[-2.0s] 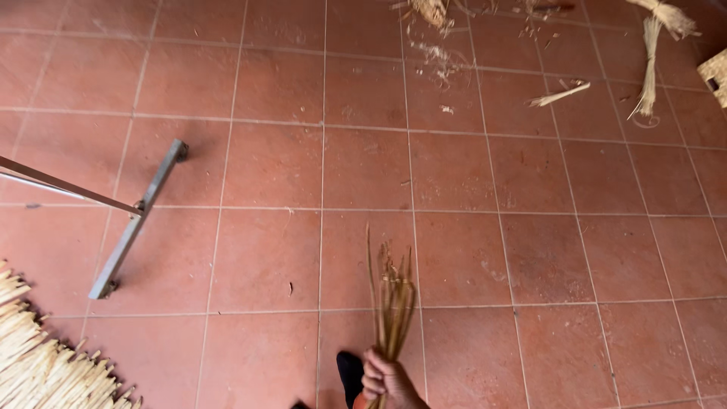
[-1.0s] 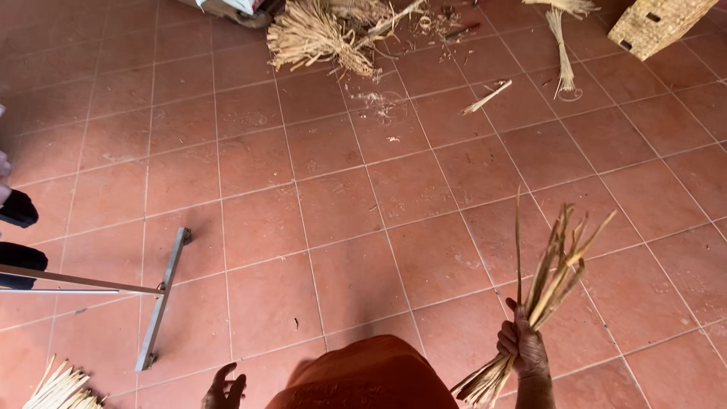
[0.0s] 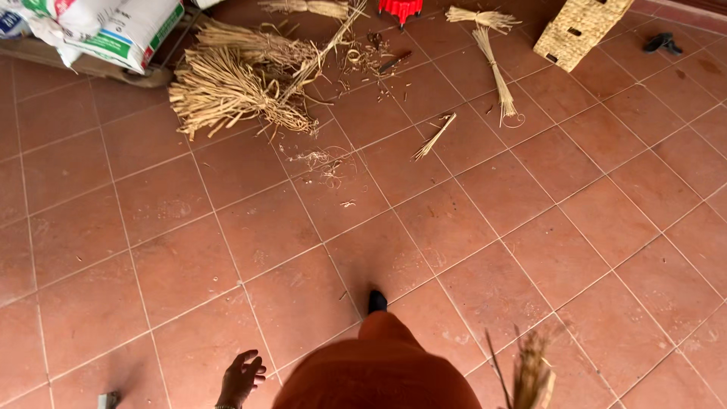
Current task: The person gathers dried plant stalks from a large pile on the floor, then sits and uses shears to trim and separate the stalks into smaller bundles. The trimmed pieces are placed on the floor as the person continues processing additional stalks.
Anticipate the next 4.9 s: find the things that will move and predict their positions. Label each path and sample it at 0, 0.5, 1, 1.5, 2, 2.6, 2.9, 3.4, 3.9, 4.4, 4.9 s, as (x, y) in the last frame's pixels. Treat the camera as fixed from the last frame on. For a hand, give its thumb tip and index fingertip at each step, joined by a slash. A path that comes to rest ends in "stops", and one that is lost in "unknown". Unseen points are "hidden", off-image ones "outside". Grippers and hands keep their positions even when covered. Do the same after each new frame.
handful of dried stalks: (530, 375) (488, 201) (456, 124) (455, 52) (446, 5) outside outside outside outside outside outside
left hand: (264, 351)/(262, 343) (301, 230)/(301, 236) (295, 111)/(295, 118) (310, 65)/(308, 76) (315, 8)/(312, 19) outside outside outside outside outside outside
right hand: (491, 372)/(487, 377) (476, 224)/(477, 225) (435, 142)/(438, 146) (446, 70)/(449, 75) (439, 14)/(442, 20) outside outside outside outside outside outside

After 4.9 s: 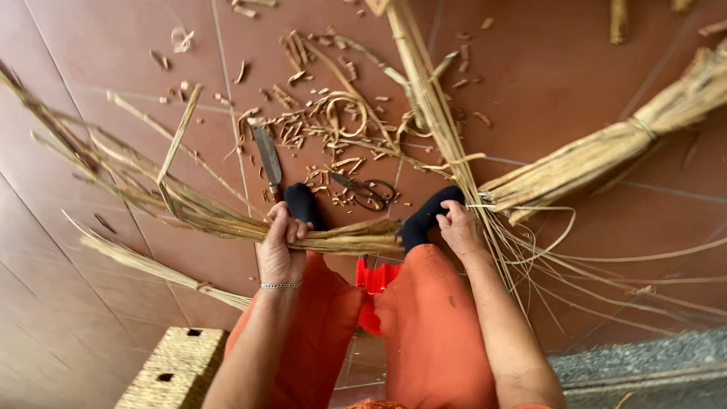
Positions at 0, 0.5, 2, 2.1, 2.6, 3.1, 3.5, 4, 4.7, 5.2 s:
handful of dried stalks: (216, 218) (199, 208) (204, 266) (193, 268) (146, 259) (162, 236) (181, 231) (172, 239) (155, 262) (217, 241)
straight dried stalk: (354, 93) (330, 68) (237, 242) (226, 249) hidden hidden hidden hidden hidden hidden
curled dried stalk: (344, 115) (344, 115) (344, 115) (344, 115) (344, 115) (237, 166) (197, 222) (213, 228) (233, 187) (218, 227)
left hand: (280, 210)/(284, 205) (229, 192)/(242, 186) (200, 261)/(207, 239) (191, 264)/(198, 243) (165, 243)/(171, 242) (178, 226)/(188, 215) (193, 236)/(196, 209) (180, 234)/(187, 228) (136, 248)/(139, 242) (199, 234)/(215, 217)
right hand: (434, 210)/(438, 196) (382, 117)/(386, 113) (260, 230)/(258, 227) (246, 236)/(245, 232) (311, 130)/(294, 113) (242, 166)/(238, 163) (228, 242)/(228, 231) (253, 242)/(261, 238) (299, 210)/(294, 208) (292, 244)/(269, 235)

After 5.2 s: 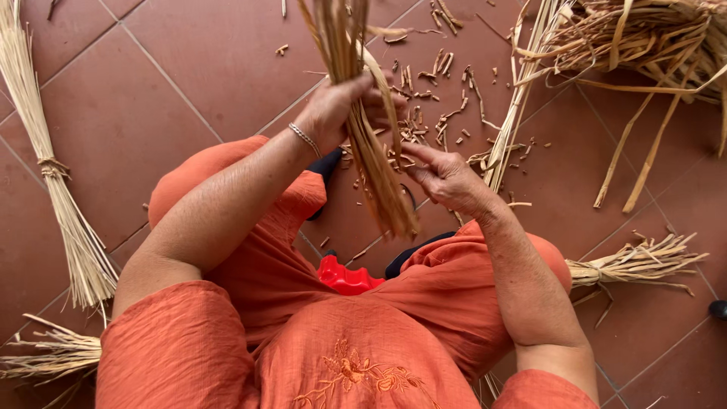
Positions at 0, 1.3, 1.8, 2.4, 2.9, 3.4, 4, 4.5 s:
handful of dried stalks: (352, 102) (291, 32) (307, 42) (395, 70) (337, 46) (239, 35) (252, 47) (376, 127)
curled dried stalk: (384, 89) (383, 31) outside (432, 78) outside outside (287, 6) hidden
crooked dried stalk: (461, 174) (461, 174) (446, 139) (438, 142) (395, 97) (371, 94) (394, 92) (471, 117)
left hand: (369, 73)/(389, 80) (321, 5)/(328, 19) (345, 33)/(349, 40) (424, 102)/(422, 93) (371, 37)/(361, 6) (267, 9)/outside (292, 51)/(286, 48) (387, 163)/(386, 160)
right hand: (411, 171)/(395, 147) (449, 187)/(455, 169) (453, 133)/(461, 124) (439, 131)/(432, 121) (427, 143)/(418, 139) (467, 154)/(456, 157) (495, 148)/(495, 144) (485, 112)/(475, 102)

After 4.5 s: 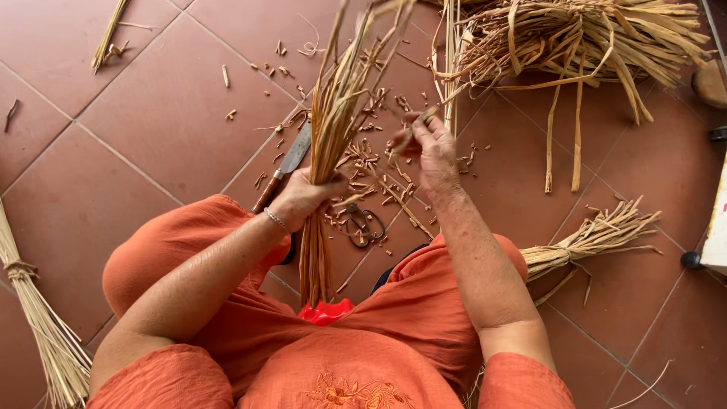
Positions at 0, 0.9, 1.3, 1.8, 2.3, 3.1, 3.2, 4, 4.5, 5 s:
handful of dried stalks: (326, 153) (299, 143) (314, 151) (281, 136) (273, 143) (216, 126) (198, 110) (234, 114) (299, 131) (284, 137)
crooked dried stalk: (411, 131) (387, 117) (346, 136) hidden hidden hidden hidden hidden hidden hidden
thin dried stalk: (403, 204) (403, 204) (403, 204) (403, 204) (403, 204) (403, 204) (403, 204) (402, 118) (366, 166) hidden
left hand: (343, 184)/(342, 181) (319, 136)/(322, 141) (334, 143)/(343, 147) (289, 113)/(302, 119) (270, 110)/(286, 115) (238, 99)/(238, 110) (220, 84)/(221, 93) (259, 90)/(261, 92) (320, 126)/(327, 130) (303, 124)/(309, 128)
right hand: (415, 120)/(405, 114) (382, 127)/(378, 121) (345, 157)/(344, 155) (330, 184)/(325, 187) (338, 201)/(330, 203) (343, 232)/(341, 228) (367, 229)/(367, 218) (394, 137)/(404, 121) (366, 162)/(366, 156) (346, 173)/(338, 168)

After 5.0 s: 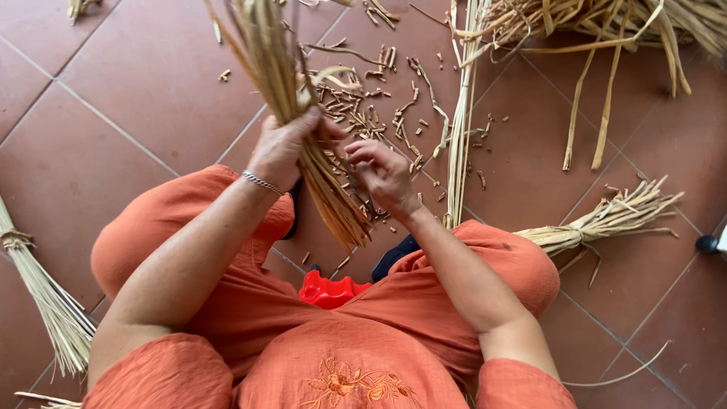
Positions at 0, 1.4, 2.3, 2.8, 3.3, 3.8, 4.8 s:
handful of dried stalks: (293, 119) (335, 116) (270, 102) (219, 58) (219, 38) (217, 42) (262, 48)
flat pale dried stalk: hidden hidden (450, 4) (450, 4) (450, 4) outside outside
left hand: (314, 104)/(320, 109) (356, 112)/(365, 115) (257, 30)/(262, 47) outside/(231, 27) (260, 35)/(268, 36) (255, 38)/(265, 46) (273, 7)/(285, 6)
right hand: (360, 158)/(351, 153) (362, 112)/(367, 104) (312, 200)/(316, 193) (333, 206)/(331, 189) (430, 86)/(437, 67) (454, 21)/(456, 17) (350, 149)/(350, 144)

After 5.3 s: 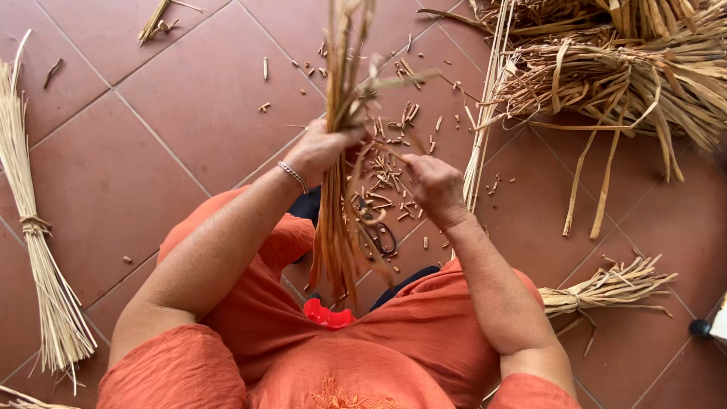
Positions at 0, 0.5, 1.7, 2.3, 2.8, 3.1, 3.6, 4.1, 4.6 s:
handful of dried stalks: (338, 142) (313, 134) (319, 131) (269, 96) (271, 89) (272, 80) (269, 76) (274, 69) (300, 69)
flat pale dried stalk: (392, 150) (447, 107) (357, 151) hidden hidden hidden hidden hidden hidden
long dried stalk: hidden hidden hidden (508, 115) (497, 100) (501, 109) (498, 111) (497, 104) (517, 86)
left hand: (360, 130)/(364, 134) (320, 97)/(333, 110) (328, 90)/(349, 85) (292, 77)/(300, 91) (292, 81)/(300, 94) (297, 75)/(302, 85) (297, 67)/(304, 78) (295, 59)/(301, 70) (328, 60)/(334, 67)
right hand: (410, 162)/(407, 154) (432, 149)/(439, 133) (377, 203)/(373, 204) (411, 190)/(415, 173) (461, 132)/(465, 120) (446, 139)/(446, 129) (461, 136)/(467, 119) (499, 95)/(514, 89) (374, 88)/(385, 43)

